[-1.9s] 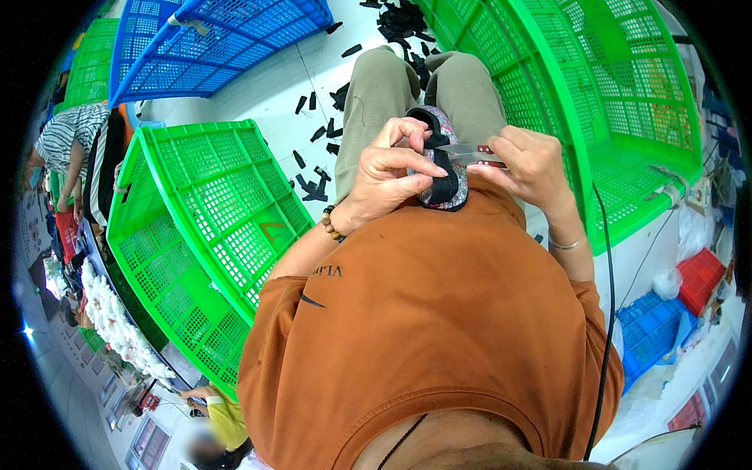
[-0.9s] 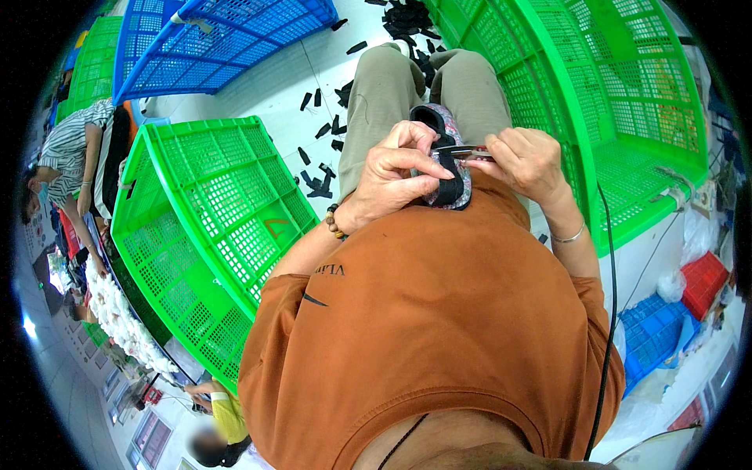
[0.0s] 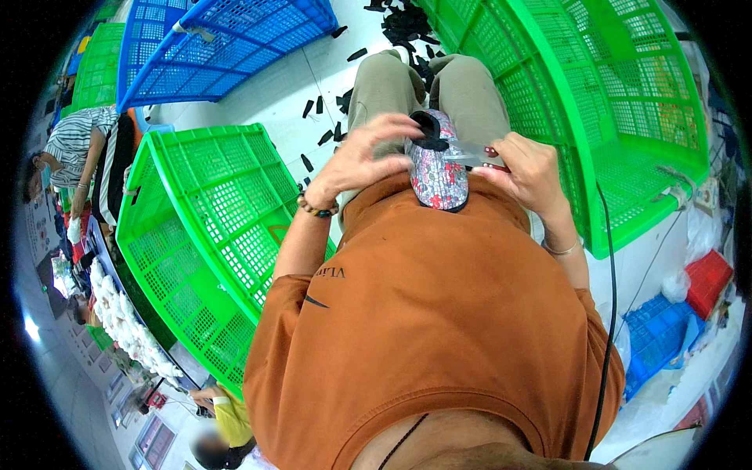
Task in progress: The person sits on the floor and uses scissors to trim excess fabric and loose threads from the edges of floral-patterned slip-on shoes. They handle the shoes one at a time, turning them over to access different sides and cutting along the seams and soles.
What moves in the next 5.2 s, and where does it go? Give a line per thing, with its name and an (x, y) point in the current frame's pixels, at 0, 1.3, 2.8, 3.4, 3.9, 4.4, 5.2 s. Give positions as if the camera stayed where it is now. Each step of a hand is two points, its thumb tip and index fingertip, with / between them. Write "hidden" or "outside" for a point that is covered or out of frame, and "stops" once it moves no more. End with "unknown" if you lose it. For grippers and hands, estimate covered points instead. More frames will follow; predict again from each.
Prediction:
floral slip-on shoe: (438, 163) (421, 133) (400, 119) (386, 110) (376, 104) (379, 106) (383, 104)
red-handled thread snips: (479, 155) (461, 134) (433, 120) (438, 128) (436, 128) (452, 123) (449, 134)
left hand: (405, 164)/(410, 132) (405, 156)/(409, 116) (405, 151)/(399, 98) (393, 119)/(404, 111) (404, 128)/(406, 108) (408, 127)/(413, 110) (413, 129)/(419, 117)
right hand: (475, 174)/(499, 158) (449, 147)/(471, 137) (428, 135)/(455, 128) (428, 143)/(459, 137) (435, 144)/(460, 136) (446, 134)/(469, 133) (440, 144)/(466, 145)

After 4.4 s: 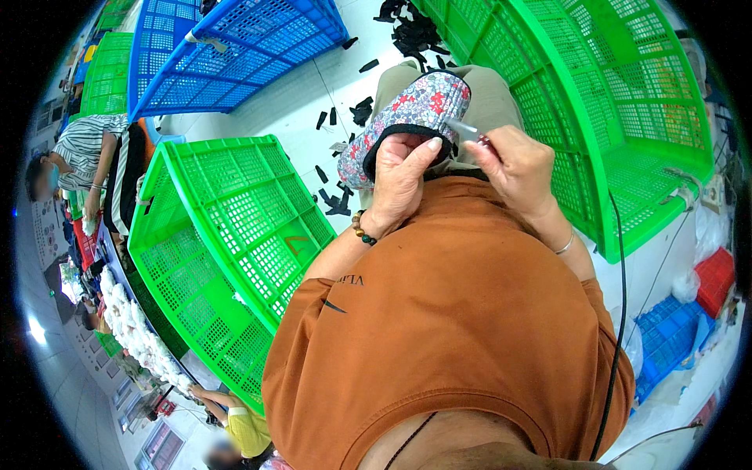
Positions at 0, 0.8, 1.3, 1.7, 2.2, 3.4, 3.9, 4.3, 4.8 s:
floral slip-on shoe: (404, 120) (408, 118) (413, 118) (417, 122) (457, 110) (422, 101) (428, 116) (433, 122) (402, 118)
red-handled thread snips: (475, 136) (471, 147) (474, 146) (512, 117) hidden (486, 71) (486, 85) (475, 88) (515, 70)
left hand: (434, 141)/(437, 124) (438, 143)/(443, 130) (442, 145)/(446, 131) (436, 144)/(446, 130) (466, 197)/(485, 192) (432, 131)/(427, 99) (423, 143)/(426, 104) (427, 150)/(432, 110) (370, 144)/(406, 99)
right hand: (469, 147)/(490, 146) (463, 157)/(488, 157) (464, 156)/(488, 157) (497, 126)/(512, 132) (482, 112)/(463, 122) (452, 87)/(475, 68) (476, 99)/(494, 88) (468, 102)/(489, 94) (490, 88)/(496, 91)

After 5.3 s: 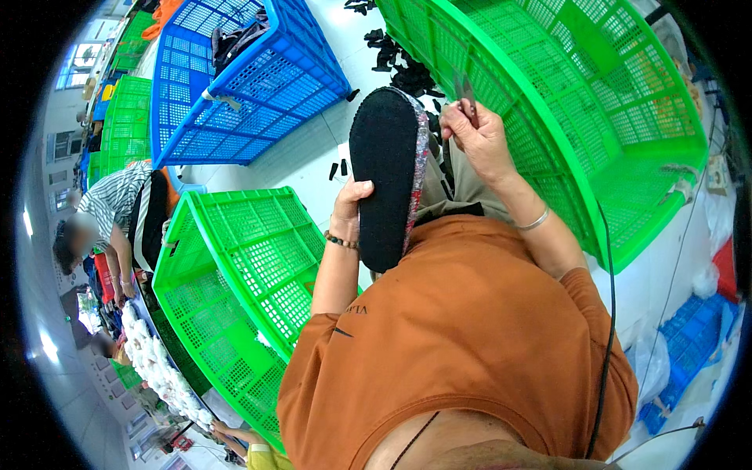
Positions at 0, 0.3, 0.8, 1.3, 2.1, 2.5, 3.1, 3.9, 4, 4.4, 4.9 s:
floral slip-on shoe: (389, 176) (392, 179) (403, 179) (395, 176) (400, 179) (402, 179) (399, 181) (398, 182) (395, 211) (198, 30) hidden
red-handled thread snips: (468, 102) (454, 129) (464, 107) (472, 115) (449, 139) (451, 151) (463, 151) (483, 135) (489, 144) (487, 156) (551, 282)
left hand: (373, 187)/(396, 159) (371, 189)/(400, 162) (382, 193)/(411, 159) (375, 191)/(402, 158) (380, 193)/(410, 161) (382, 195)/(411, 159) (381, 195)/(410, 162) (385, 211)/(401, 187) (388, 229)/(397, 206) (177, 85)/(186, 78) (401, 122)/(404, 118)
right hand: (443, 114)/(442, 121) (447, 140)/(455, 141) (437, 118)/(445, 120) (477, 133)/(470, 143) (444, 149)/(465, 144) (443, 162)/(464, 153) (452, 161)/(474, 157) (478, 141)/(489, 150) (484, 149)/(492, 157) (481, 164)/(488, 165) (545, 289)/(553, 285)

